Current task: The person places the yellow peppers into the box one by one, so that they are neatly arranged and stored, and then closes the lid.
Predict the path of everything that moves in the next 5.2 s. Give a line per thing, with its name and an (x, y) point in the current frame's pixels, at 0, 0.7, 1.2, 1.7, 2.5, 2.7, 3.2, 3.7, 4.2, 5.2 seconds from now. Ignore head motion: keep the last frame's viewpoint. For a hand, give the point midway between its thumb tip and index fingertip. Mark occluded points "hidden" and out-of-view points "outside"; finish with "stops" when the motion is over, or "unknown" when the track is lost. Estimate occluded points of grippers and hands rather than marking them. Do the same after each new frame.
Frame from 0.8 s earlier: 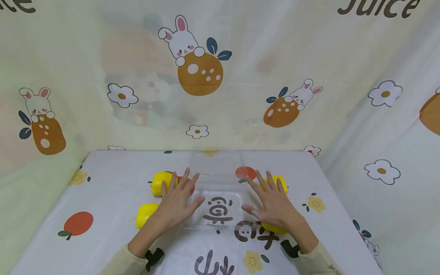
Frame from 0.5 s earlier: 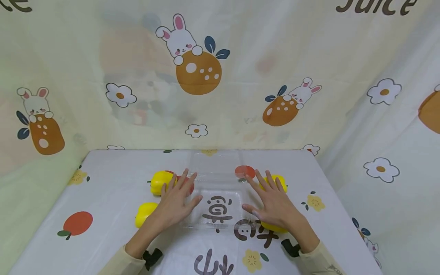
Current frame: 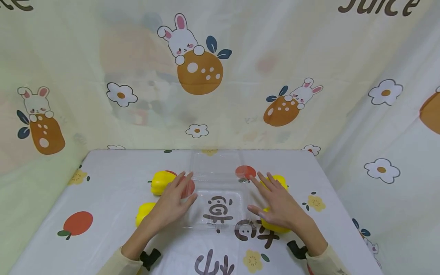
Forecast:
yellow bell pepper: (275, 222) (275, 222) (275, 222) (276, 218) (276, 219) (277, 218) (277, 218) (277, 217) (279, 211) (269, 207)
left hand: (204, 182) (201, 183) (196, 185) (196, 189) stops
right hand: (256, 190) (267, 196) (277, 202) (282, 208) (283, 212) (283, 213) (283, 213) (284, 213) (285, 207) (276, 203)

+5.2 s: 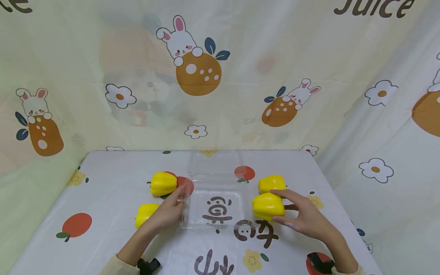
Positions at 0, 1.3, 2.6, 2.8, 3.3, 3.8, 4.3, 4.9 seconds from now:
yellow bell pepper: (268, 206) (250, 207) (237, 208) (236, 210) (234, 211) (233, 211) stops
right hand: (275, 202) (259, 203) (246, 205) (245, 206) (242, 207) stops

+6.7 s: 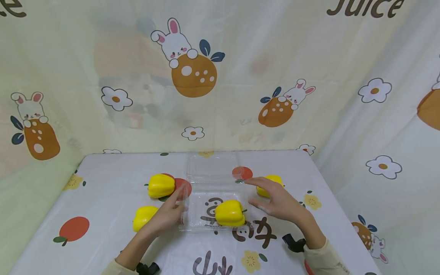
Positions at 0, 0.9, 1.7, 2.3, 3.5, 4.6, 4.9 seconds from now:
yellow bell pepper: (270, 186) (270, 186) (269, 187) (270, 187) (269, 186) (260, 181) (256, 183)
right hand: (253, 191) (270, 182) (276, 181) (277, 182) (276, 180) (267, 177) (264, 178)

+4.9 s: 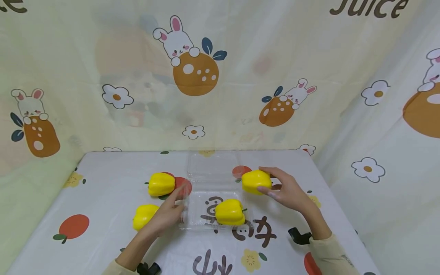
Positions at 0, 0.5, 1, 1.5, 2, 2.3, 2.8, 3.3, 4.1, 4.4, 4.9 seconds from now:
yellow bell pepper: (256, 183) (250, 184) (246, 184) (242, 184) (238, 185) (236, 185) (233, 188) (231, 189) stops
right hand: (264, 178) (258, 180) (254, 180) (249, 179) (244, 180) (242, 181) (241, 183) (239, 184) stops

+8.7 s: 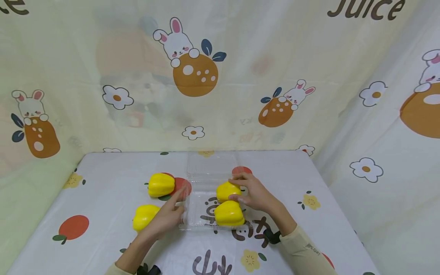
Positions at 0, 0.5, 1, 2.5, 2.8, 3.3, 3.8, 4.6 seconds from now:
right hand: (236, 188) (236, 187) (235, 188) (242, 185) (246, 186) (252, 190) (252, 194) (252, 197)

